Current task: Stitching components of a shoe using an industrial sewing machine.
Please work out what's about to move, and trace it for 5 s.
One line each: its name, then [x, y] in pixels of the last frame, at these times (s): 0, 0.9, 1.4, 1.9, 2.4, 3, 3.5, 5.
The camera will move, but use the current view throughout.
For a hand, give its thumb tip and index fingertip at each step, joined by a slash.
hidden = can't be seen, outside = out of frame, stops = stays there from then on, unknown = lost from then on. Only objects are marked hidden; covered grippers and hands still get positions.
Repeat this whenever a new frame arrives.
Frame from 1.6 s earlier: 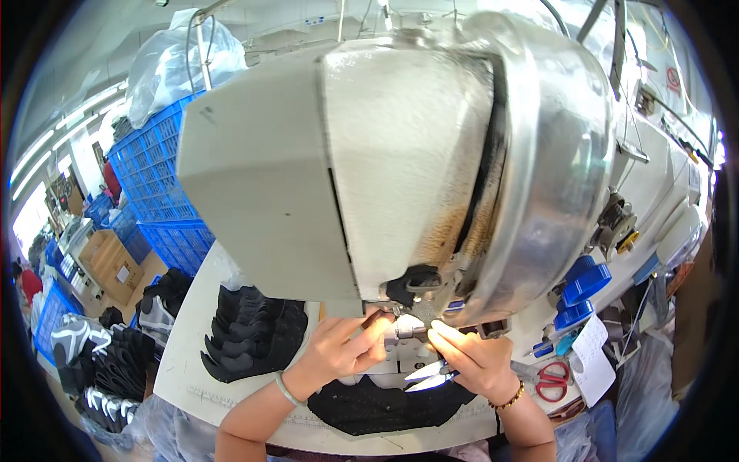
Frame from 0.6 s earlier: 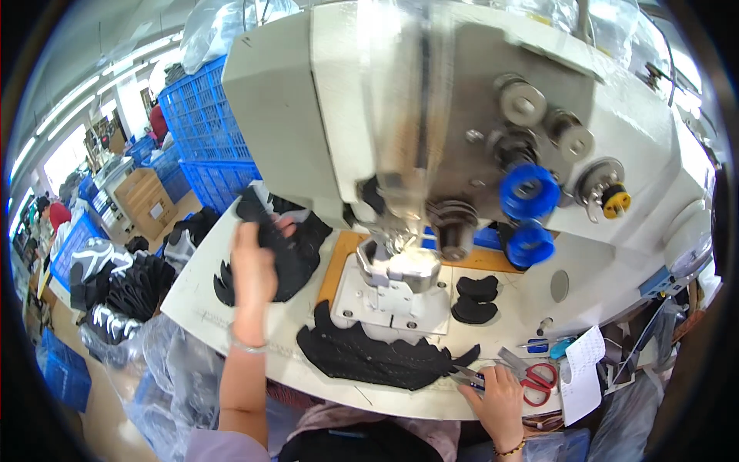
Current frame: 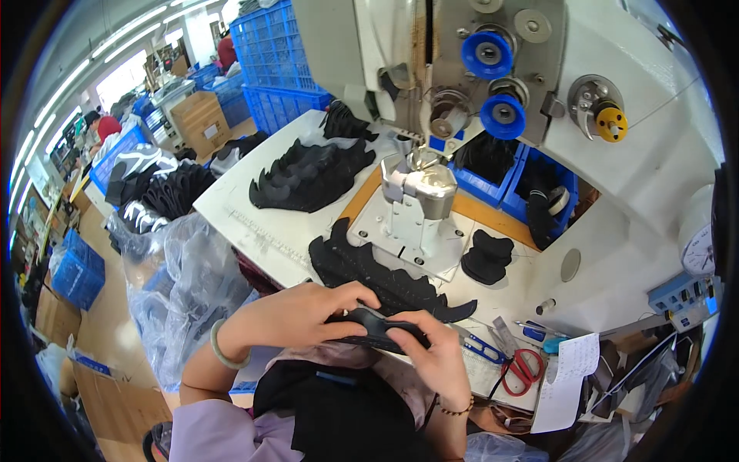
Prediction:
black scalloped shoe panel with patch: [375, 327] [347, 270] [380, 271] [374, 267] [301, 187] stops
black scalloped shoe panel: [379, 281] [379, 281] [379, 281] [379, 281] [379, 281] [384, 289] [396, 295] [387, 244]
small black curved patch: [483, 268] [483, 268] [483, 268] [483, 268] [483, 268] [483, 268] [479, 265] [404, 238]
left hand: [364, 330]/[373, 306] [328, 274]/[354, 238] [371, 265]/[376, 268] [374, 267]/[379, 265] [277, 208]/[281, 183] [344, 281]/[360, 258] [371, 288]/[384, 270] [381, 240]/[394, 230]
right hand: [391, 334]/[394, 319] [382, 284]/[381, 273] [402, 277]/[403, 268] [395, 284]/[395, 269] [441, 318]/[445, 308] [478, 288]/[488, 281] [480, 272]/[488, 257] [413, 266]/[426, 234]

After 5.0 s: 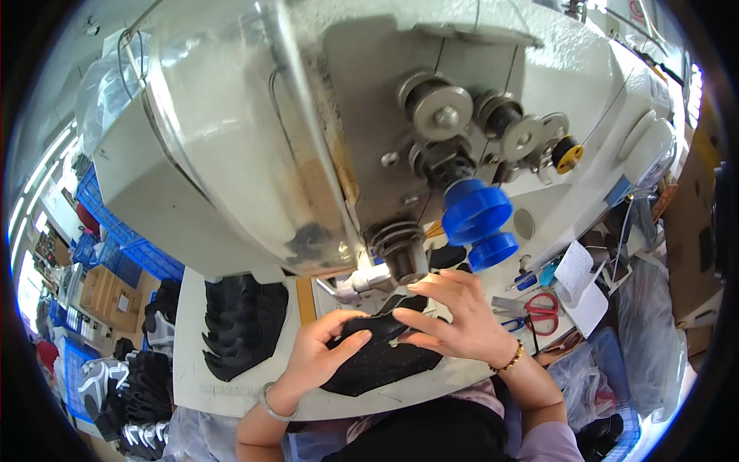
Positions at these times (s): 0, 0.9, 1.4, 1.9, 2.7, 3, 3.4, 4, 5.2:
black scalloped shoe panel: [372, 335] [345, 299] [360, 294] [361, 297] [364, 299] [364, 296] [363, 298] [370, 296] [362, 293]
small black curved patch: [383, 322] [352, 285] [362, 284] [359, 285] [361, 285] [361, 282] [361, 285] [365, 283] [356, 281]
left hand: [366, 338]/[365, 319] [348, 316]/[342, 298] [344, 315]/[343, 294] [342, 316]/[341, 293] [347, 316]/[349, 297] [345, 313]/[346, 292] [343, 313]/[344, 296] [340, 308]/[356, 288] [341, 302]/[345, 282]
right hand: [408, 335]/[403, 310] [390, 303]/[373, 289] [401, 298]/[389, 298] [400, 299]/[380, 295] [401, 301]/[384, 297] [399, 298]/[384, 294] [399, 299]/[382, 293] [399, 299]/[379, 294] [387, 294]/[374, 281]

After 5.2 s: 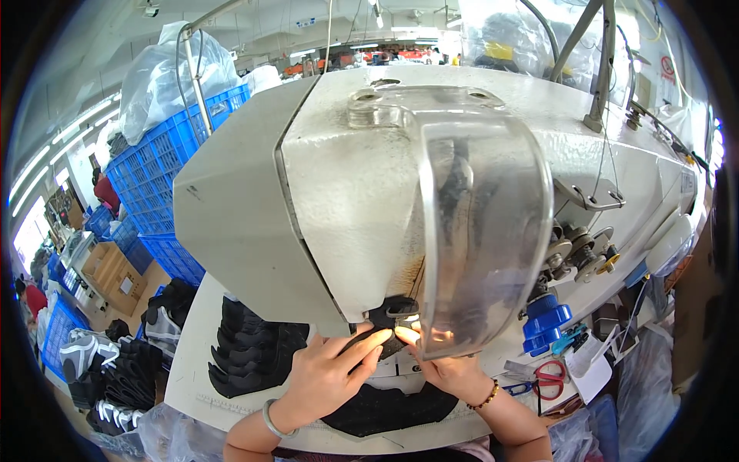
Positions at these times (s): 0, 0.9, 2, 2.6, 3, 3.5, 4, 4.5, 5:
left hand: [373, 351]/[382, 334] [373, 354]/[386, 335] [373, 355]/[384, 338] [372, 355]/[386, 338] [368, 356]/[383, 329] [346, 362]/[369, 341] [348, 363]/[366, 345] [357, 363]/[367, 343] [366, 370]/[373, 349]
right hand: [413, 349]/[405, 335] [409, 349]/[402, 329] [414, 353]/[404, 337] [418, 354]/[411, 333] [382, 380]/[377, 373] [370, 363]/[364, 380] [364, 370]/[352, 378] [369, 366]/[360, 374] [379, 364]/[371, 371]

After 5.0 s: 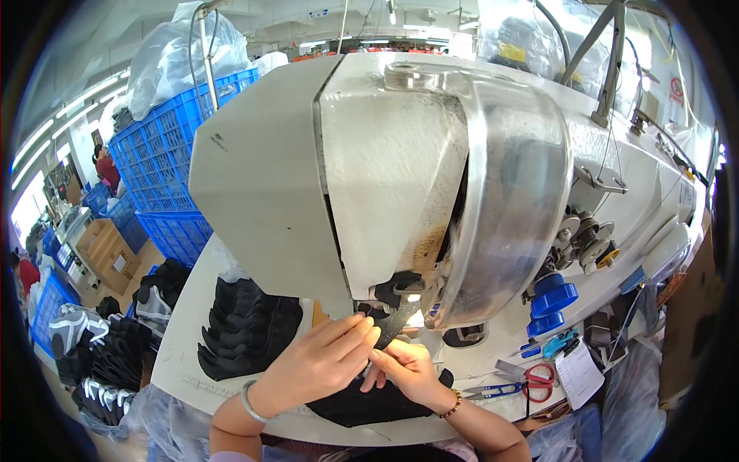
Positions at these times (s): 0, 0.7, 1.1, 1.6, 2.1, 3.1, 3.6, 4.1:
black scalloped shoe panel: [385, 333] [372, 344] [375, 351] [384, 357] stops
small black curved patch: [391, 321] [386, 325] [387, 330] [392, 329] [382, 334] [392, 327] stops
left hand: [359, 358]/[368, 336] [354, 346]/[371, 328] [359, 354]/[378, 330] [365, 355]/[381, 333] [355, 342]/[377, 322] [370, 350]/[380, 338] stops
right hand: [373, 352]/[363, 359] [380, 367]/[372, 359] [391, 370]/[378, 361] [402, 369]/[385, 358] [396, 368]/[388, 357] [394, 364]/[394, 362] [400, 365]/[390, 364] [399, 366]/[397, 367]

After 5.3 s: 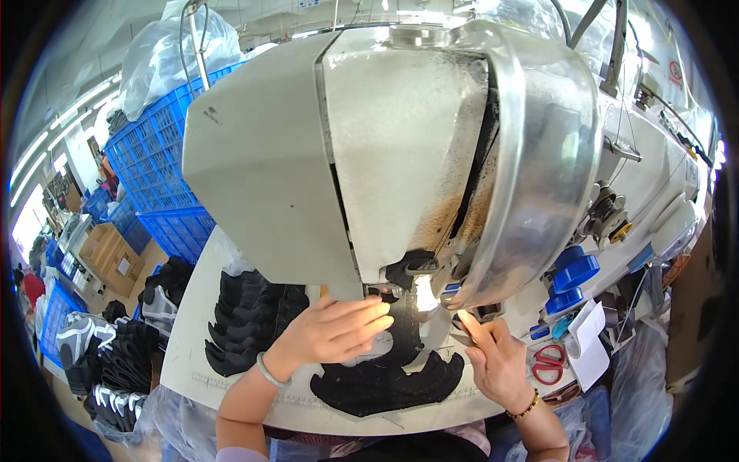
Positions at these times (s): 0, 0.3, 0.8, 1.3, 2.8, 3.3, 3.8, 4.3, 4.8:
blue-handled thread snips: [464, 331] [435, 316] [435, 321] [431, 322] [427, 311] [422, 307] [421, 308] [426, 305] [419, 314]
left hand: [373, 332]/[388, 323] [377, 327]/[393, 321] [373, 330]/[392, 327] [370, 327]/[393, 318] [374, 325]/[393, 307] [376, 324]/[387, 310] [376, 321]/[389, 307] [386, 321]/[397, 305] [382, 324]/[391, 311]
right hand: [465, 344]/[464, 320] [439, 332]/[450, 325] [440, 338]/[438, 327] [441, 342]/[443, 326] [448, 329]/[441, 315] [446, 331]/[441, 318] [448, 334]/[444, 319] [441, 325]/[449, 319] [435, 335]/[446, 328]

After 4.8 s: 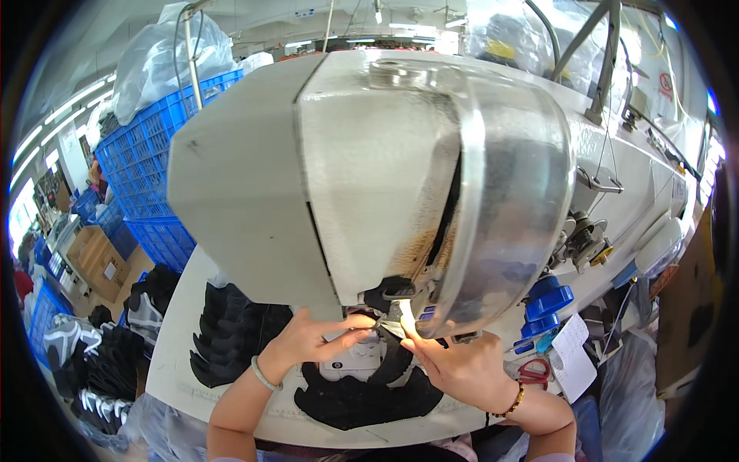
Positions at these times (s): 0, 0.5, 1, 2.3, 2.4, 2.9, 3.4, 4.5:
black scalloped shoe panel: [395, 359] [397, 358] [404, 350] [409, 356] [408, 358] [422, 350] [424, 351] hidden
right hand: [414, 351]/[426, 345] [410, 349]/[416, 335] [429, 340]/[431, 329] [430, 346]/[423, 332] [429, 349]/[422, 334] [432, 330]/[428, 320] [431, 338]/[429, 318] [442, 331]/[442, 319]

